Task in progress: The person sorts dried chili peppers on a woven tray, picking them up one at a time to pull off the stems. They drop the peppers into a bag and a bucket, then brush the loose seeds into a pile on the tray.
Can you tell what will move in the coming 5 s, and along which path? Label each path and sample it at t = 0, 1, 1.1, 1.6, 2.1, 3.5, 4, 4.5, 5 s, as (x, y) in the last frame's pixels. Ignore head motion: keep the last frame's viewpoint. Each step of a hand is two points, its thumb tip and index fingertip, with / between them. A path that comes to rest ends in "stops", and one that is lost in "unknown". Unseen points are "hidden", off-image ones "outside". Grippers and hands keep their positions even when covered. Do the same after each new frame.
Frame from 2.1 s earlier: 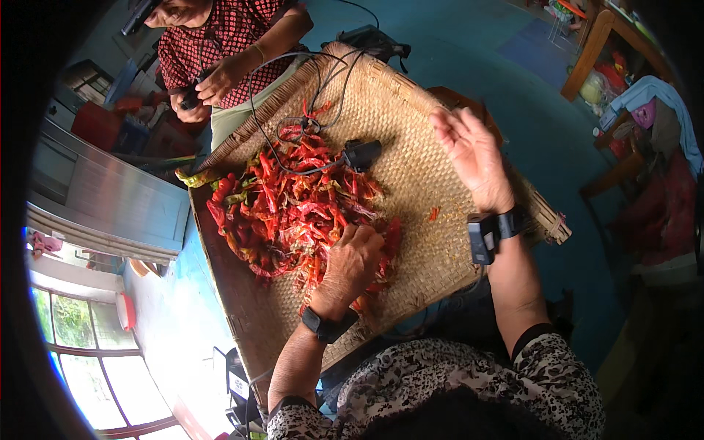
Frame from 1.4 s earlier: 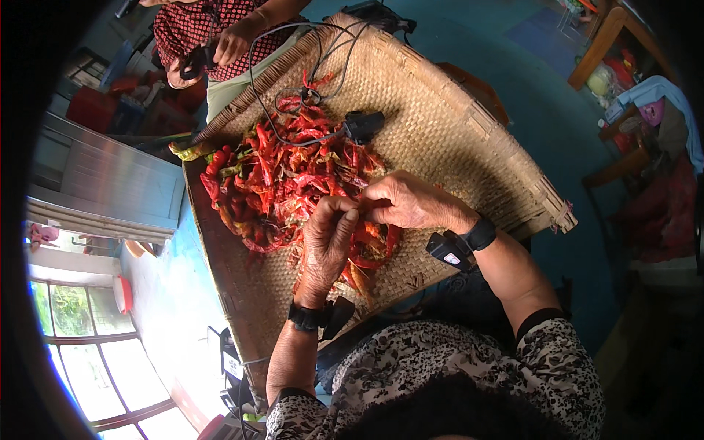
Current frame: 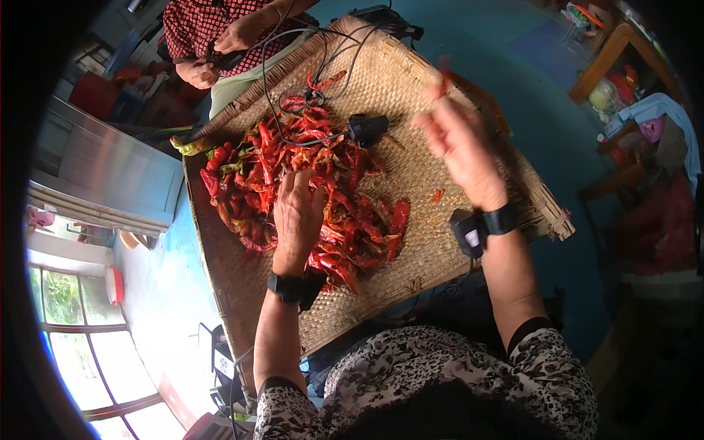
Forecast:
pile of dried red chilies: (313, 198) (303, 177) (299, 181) (295, 187) stops
small orange-red chili: hidden hidden hidden hidden hidden hidden hidden (376, 223) (463, 103)
left hand: (320, 186)/(312, 168) (368, 241)/(365, 211) (367, 246)/(371, 220) (337, 216)/(340, 206) (376, 216)/(374, 207) (372, 247)/(376, 242) (370, 240)/(374, 233) (369, 220)/(364, 215) (339, 272)/(334, 259)
right hand: (438, 100)/(427, 112) (437, 273)/(420, 252) (521, 292)/(507, 274) (520, 271)/(515, 260) (382, 220)/(382, 207) (397, 190)/(392, 175) (401, 217)/(389, 203) (368, 230)/(377, 222) (466, 96)/(466, 92)

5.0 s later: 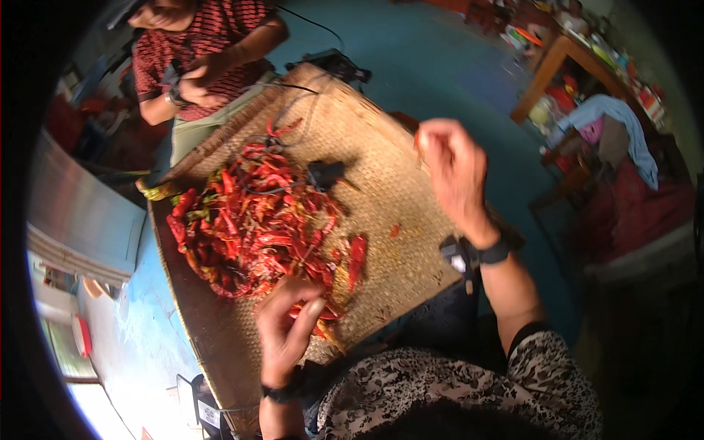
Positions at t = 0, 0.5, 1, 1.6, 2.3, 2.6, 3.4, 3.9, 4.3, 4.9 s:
orange-brown chili: hidden (352, 265) (352, 265) (352, 265) (392, 160) (431, 100) hidden hidden hidden hidden
short red chili: hidden hidden hidden hidden hidden hidden (339, 251) (372, 191) hidden hidden
left hand: (321, 306)/(315, 295) (264, 402)/(262, 399) (243, 405)/(244, 399) (223, 409)/(226, 400) (324, 257)/(324, 242) (317, 243)/(315, 231) (336, 252)/(334, 248) (340, 263)/(333, 247) (333, 269)/(333, 257) (324, 259)/(319, 253)
right hand: (420, 137)/(420, 133) (363, 229)/(357, 226) (358, 213)/(366, 213) (356, 244)/(345, 238) (396, 172)/(402, 176) (434, 111)/(440, 104) (343, 260)/(344, 250) (369, 191)/(380, 202) (388, 177)/(378, 158) (333, 262)/(328, 252)

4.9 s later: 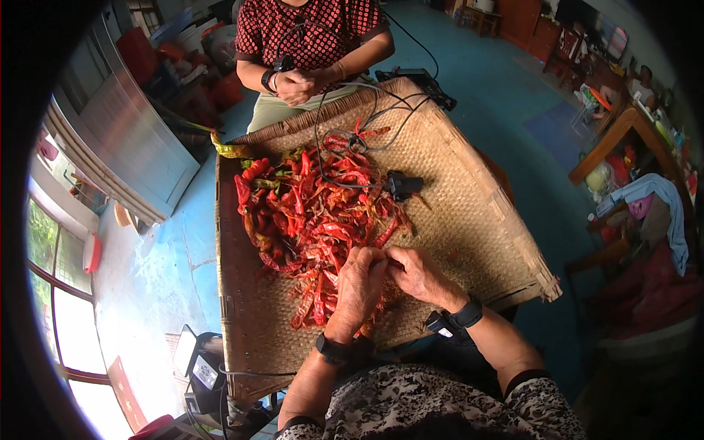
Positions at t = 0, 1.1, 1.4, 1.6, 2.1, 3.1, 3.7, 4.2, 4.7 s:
pair of curved red chilies: hidden hidden hidden hidden hidden (376, 247) (500, 140) hidden hidden
left hand: (382, 260)/(380, 252) (352, 255)/(339, 224) (354, 258)/(355, 244) (366, 261)/(369, 248) (371, 262)/(387, 245) (367, 256)/(368, 236) (361, 255)/(363, 245) (231, 334)/(225, 321) (245, 320)/(245, 310)
right hand: (388, 265)/(387, 255) (379, 253)/(370, 234) (374, 251)/(370, 246) (386, 249)/(384, 248) (446, 213)/(442, 196) (387, 259)/(398, 257) (518, 154)/(519, 161) (403, 228)/(406, 225) (414, 213)/(414, 217)

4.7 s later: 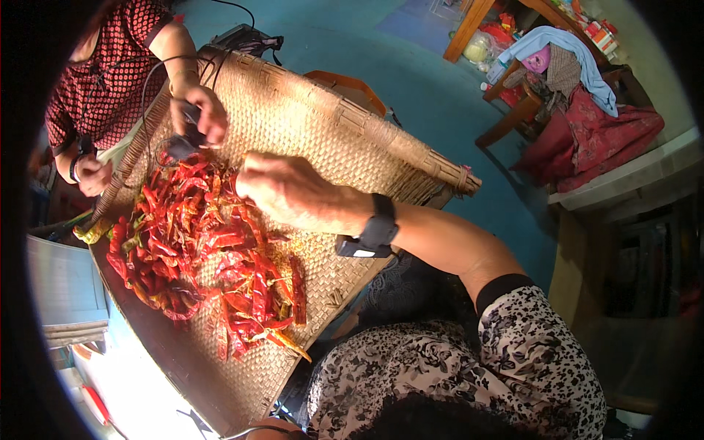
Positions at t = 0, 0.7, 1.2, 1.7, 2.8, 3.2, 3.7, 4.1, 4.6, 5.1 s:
pile of dried red chilies: (204, 242) (204, 242) (204, 242) (199, 244) (192, 230) (192, 222) (184, 230) (198, 227) (210, 216) (240, 226)
wide glossy red chili: (225, 239) (215, 246) (231, 197) hidden hidden hidden hidden hidden hidden hidden
slender orange-red chili: hidden hidden hidden hidden (263, 198) (270, 197) (279, 196) (287, 195) (285, 202) hidden
left hand: (186, 395)/(183, 383) outside (281, 328)/(266, 302) (233, 286)/(227, 266) (229, 268)/(216, 258) (252, 253)/(228, 231) (234, 252)/(215, 234) (182, 250)/(165, 240) (231, 193)/(206, 176) (196, 254)/(183, 237)
right hand: (254, 187)/(254, 192) (233, 240)/(236, 226) (249, 182)/(251, 185) (286, 183)/(272, 174) (315, 93)/(304, 76) (256, 198)/(245, 195) (270, 206)/(255, 204) (270, 159)/(252, 154) (268, 165)/(241, 138) (259, 194)/(246, 184)

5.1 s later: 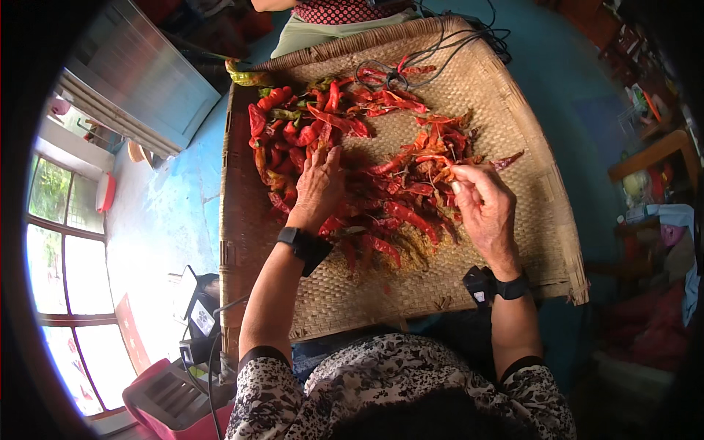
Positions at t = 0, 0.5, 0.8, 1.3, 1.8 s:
pile of dried red chilies: (396, 181) (399, 175) (395, 174) (396, 164) (383, 179)
left hand: (339, 171)/(338, 148) (338, 155)/(337, 128) (346, 140)/(338, 127) (346, 133)/(349, 122) (300, 196)/(295, 181)

